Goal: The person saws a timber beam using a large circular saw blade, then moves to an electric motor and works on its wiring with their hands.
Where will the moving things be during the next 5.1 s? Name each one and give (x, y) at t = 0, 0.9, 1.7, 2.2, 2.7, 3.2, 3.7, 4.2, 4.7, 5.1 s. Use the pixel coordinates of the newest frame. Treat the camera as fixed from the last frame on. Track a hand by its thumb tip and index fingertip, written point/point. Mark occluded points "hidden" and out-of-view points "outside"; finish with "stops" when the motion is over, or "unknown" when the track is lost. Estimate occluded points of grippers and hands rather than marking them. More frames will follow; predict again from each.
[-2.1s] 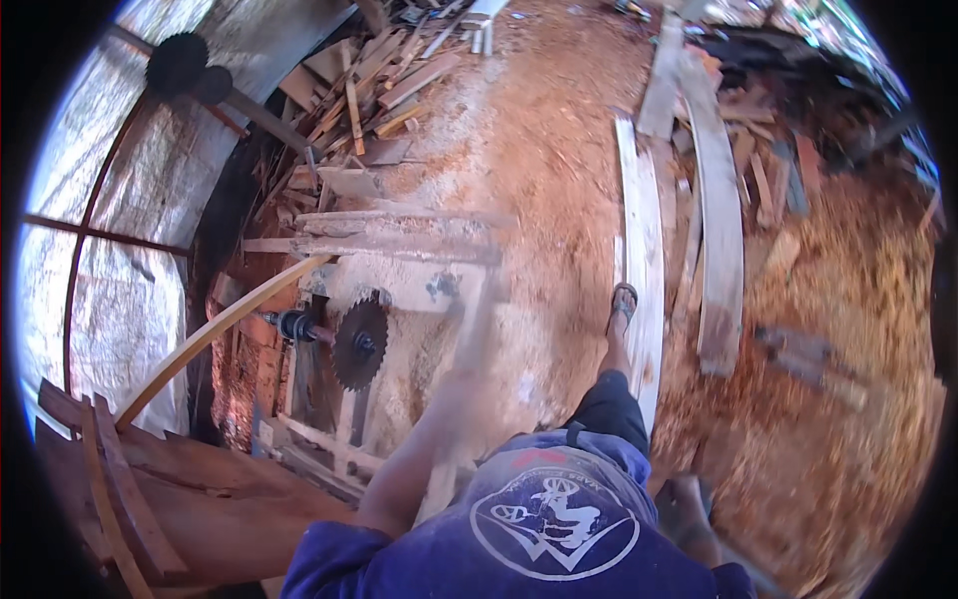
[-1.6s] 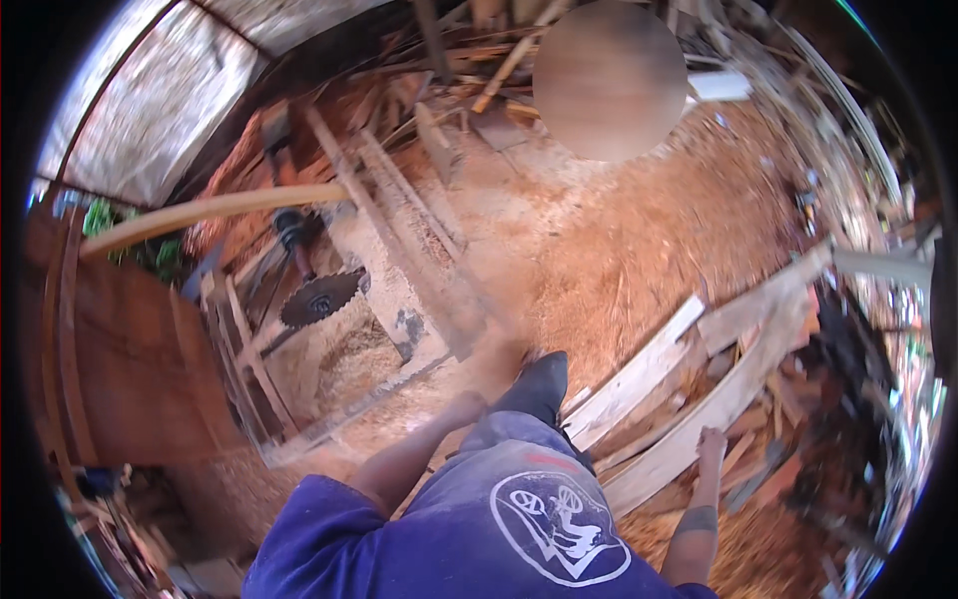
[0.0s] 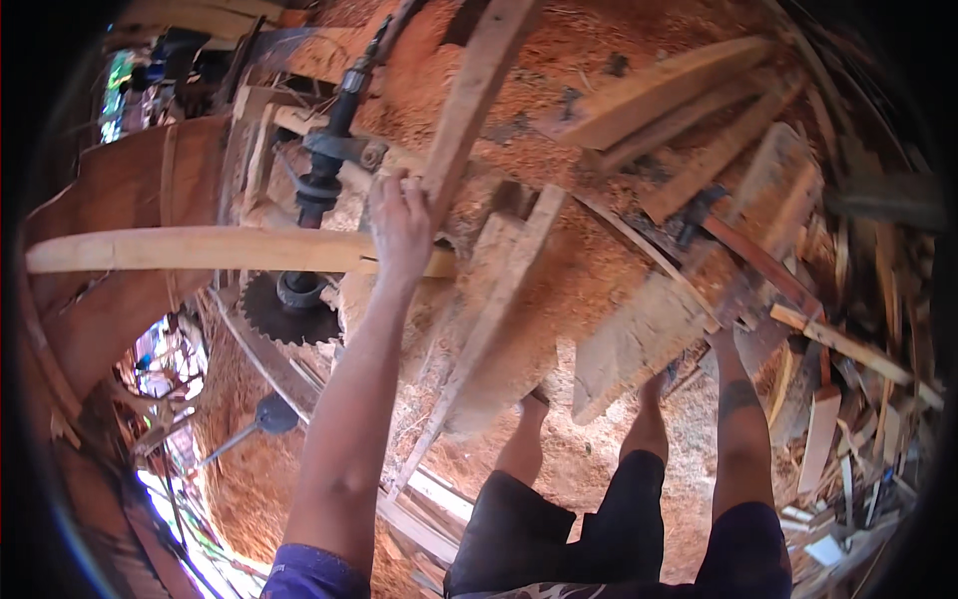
left hand: (410, 186)/(402, 174) (456, 216)/(451, 203) (464, 198)/(454, 179) (473, 194)/(459, 179) (472, 195)/(459, 181) (469, 196)/(455, 178) (475, 195)/(457, 182) (434, 198)/(434, 188) (392, 183)/(397, 170) (425, 198)/(421, 198)
right hand: (705, 321)/(708, 319) (679, 473)/(677, 478) (297, 84)/(303, 78) (298, 94)/(305, 88) (310, 83)/(314, 80) (303, 94)/(309, 89) (303, 85)/(308, 78) (282, 161)/(330, 163) (686, 351)/(686, 349) (668, 380)/(678, 383)

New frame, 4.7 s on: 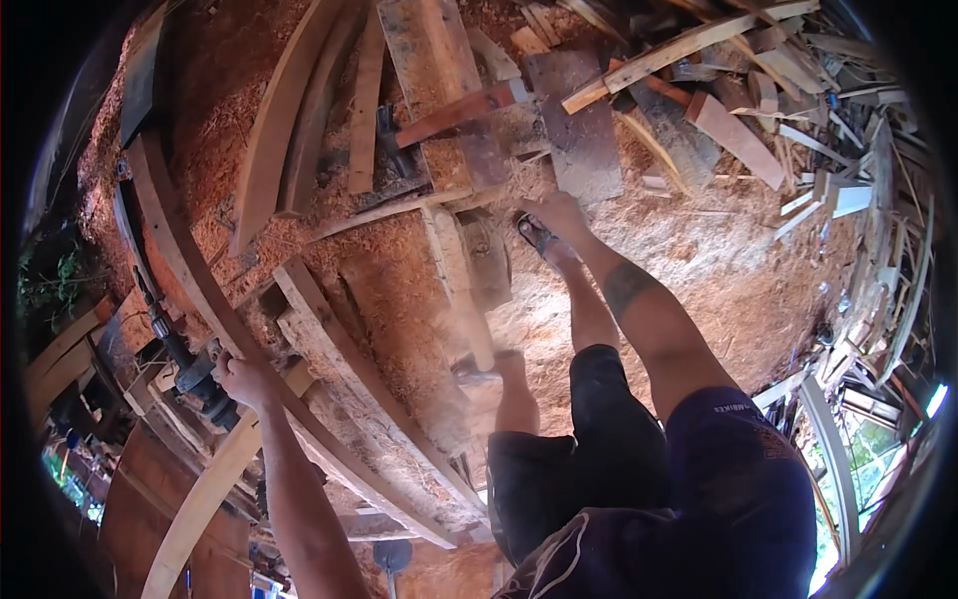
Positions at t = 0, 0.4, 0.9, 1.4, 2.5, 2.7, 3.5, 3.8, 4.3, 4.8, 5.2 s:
circular saw blade with shaft and chuck: (202, 389) (202, 389) (202, 389) (264, 413) (258, 445) (226, 405) stops
left hand: (229, 360)/(227, 347) (255, 344)/(255, 347) (249, 328)/(242, 327) (251, 324)/(243, 320) (252, 323)/(247, 322) (253, 328)/(249, 326) (240, 347)/(240, 334) (244, 357)/(244, 354) (272, 328)/(265, 323) (265, 325)/(253, 321) (263, 325)/(249, 322)
right hand: (529, 215)/(532, 213) (548, 247)/(563, 238) (188, 384)/(183, 379) (192, 319)/(187, 323) (178, 336)/(173, 345) (186, 366)/(175, 370) (584, 240)/(588, 241) (511, 181)/(509, 167) (497, 365)/(520, 357) (134, 360)/(131, 352) (149, 361)/(150, 355)

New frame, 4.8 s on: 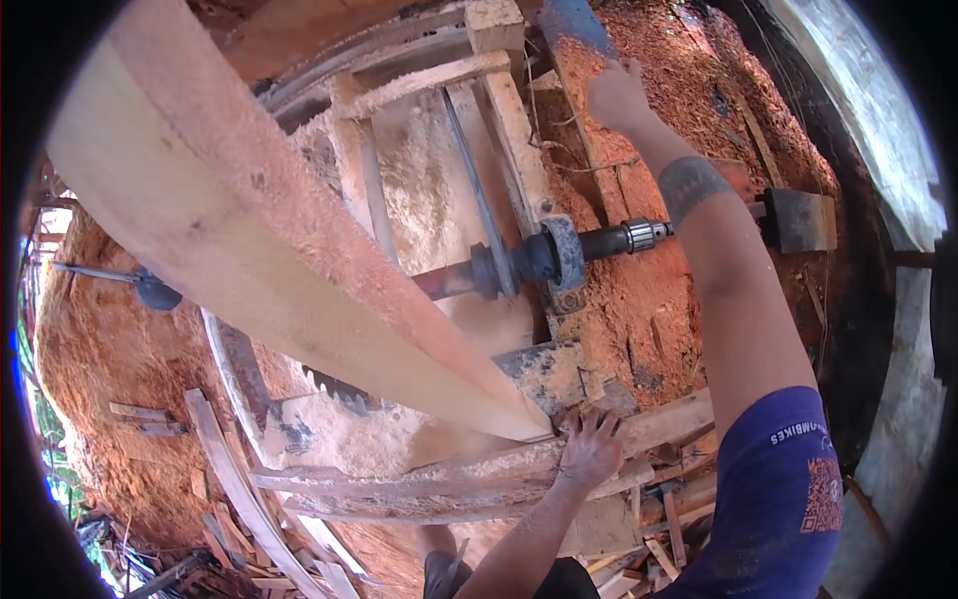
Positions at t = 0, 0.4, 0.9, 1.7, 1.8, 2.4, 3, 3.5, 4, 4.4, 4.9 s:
left hand: (619, 444)/(622, 422) (620, 442)/(625, 422) (621, 443)/(625, 423) (625, 442)/(626, 424) (624, 442)/(626, 423) (622, 442)/(626, 423) (623, 439)/(626, 424) (621, 438)/(623, 418) (604, 401)/(602, 390) (595, 383)/(598, 365) (603, 407)/(600, 399)
right hand: (595, 96)/(602, 91) (580, 121)/(582, 123) (567, 121)/(569, 124) (564, 120)/(567, 126) (563, 121)/(566, 127) (573, 124)/(575, 129) (563, 123)/(566, 129) (674, 111)/(681, 117) (566, 564)/(561, 565) (601, 508)/(588, 511) (556, 551)/(555, 552)

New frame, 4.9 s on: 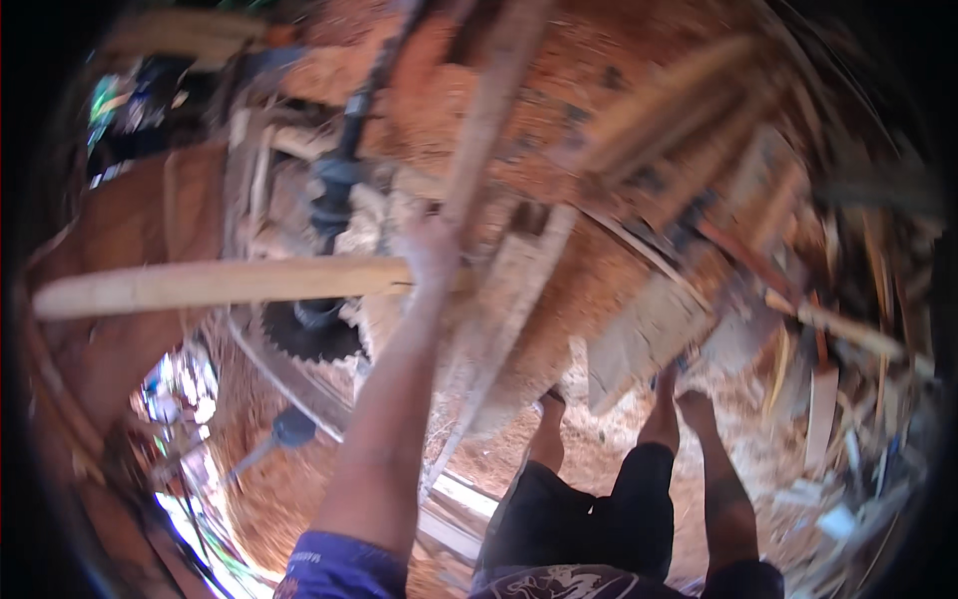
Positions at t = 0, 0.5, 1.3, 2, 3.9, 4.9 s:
left hand: (437, 220)/(436, 217) (443, 227)/(442, 215) (328, 263)/(315, 248) (328, 323)/(328, 309) (485, 218)/(473, 195) (485, 219)/(469, 195)
right hand: (677, 399)/(682, 401) (637, 442)/(653, 438) (643, 518)/(642, 517) (668, 495)/(667, 504) (280, 95)/(275, 90) (290, 115)/(292, 113)

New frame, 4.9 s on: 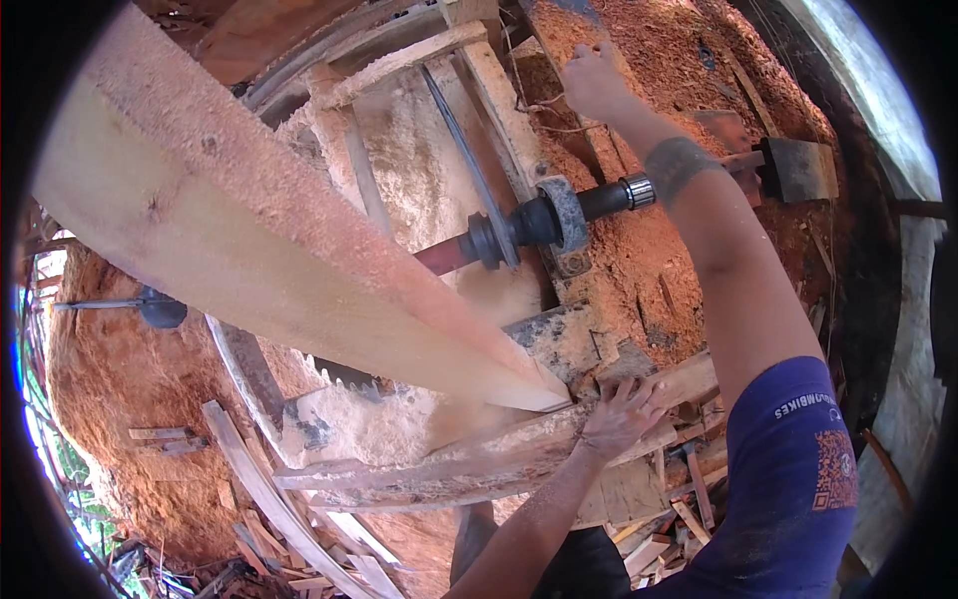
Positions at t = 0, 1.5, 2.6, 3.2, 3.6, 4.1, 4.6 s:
thin electrical wire: (545, 105) (540, 107) hidden hidden hidden hidden (587, 138)
left hand: (657, 416)/(660, 389) (658, 414)/(662, 389) (637, 401)/(638, 382) (648, 382)/(636, 351) (634, 383)/(627, 363) (652, 394)/(651, 373) (603, 454)/(616, 442)
right hand: (576, 86)/(575, 83) (553, 90)/(557, 87) (630, 491)/(637, 490) (620, 478)/(608, 481) (602, 488)/(603, 488) (579, 522)/(582, 525) (651, 415)/(654, 415)

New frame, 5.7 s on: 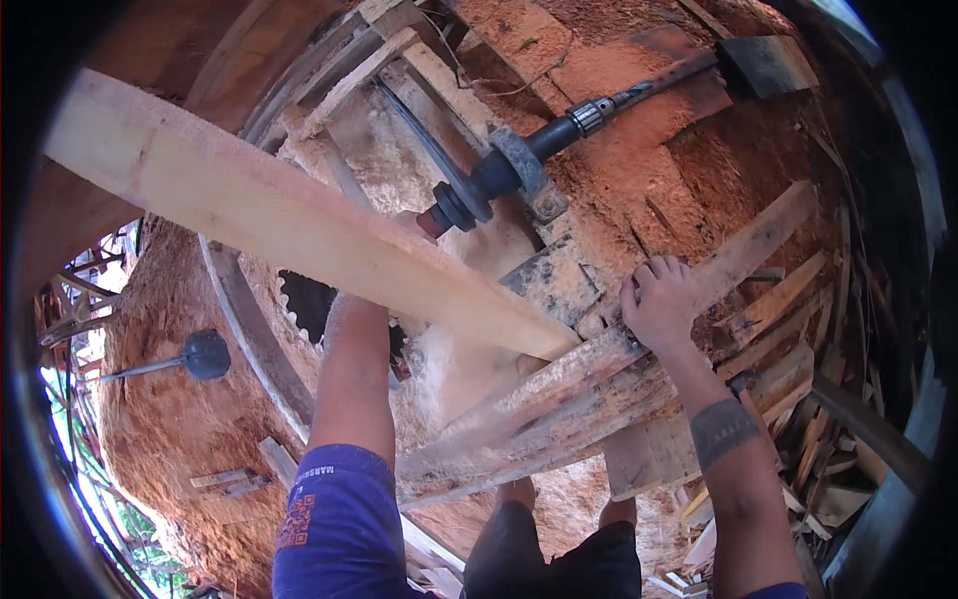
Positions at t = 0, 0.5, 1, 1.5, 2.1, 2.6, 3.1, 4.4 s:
left hand: (415, 232)/(404, 219) (436, 248)/(422, 226) (438, 152)/(420, 165) (451, 167)/(434, 169) (449, 134)/(409, 144) (417, 150)/(406, 147) (429, 151)/(412, 150) (409, 209)/(404, 210)
right hand: (630, 283)/(638, 281) (636, 281)/(642, 279) (635, 282)/(642, 278) (637, 282)/(644, 270) (636, 275)/(654, 250) (636, 276)/(652, 251) (636, 272)/(653, 248) (632, 270)/(644, 257)

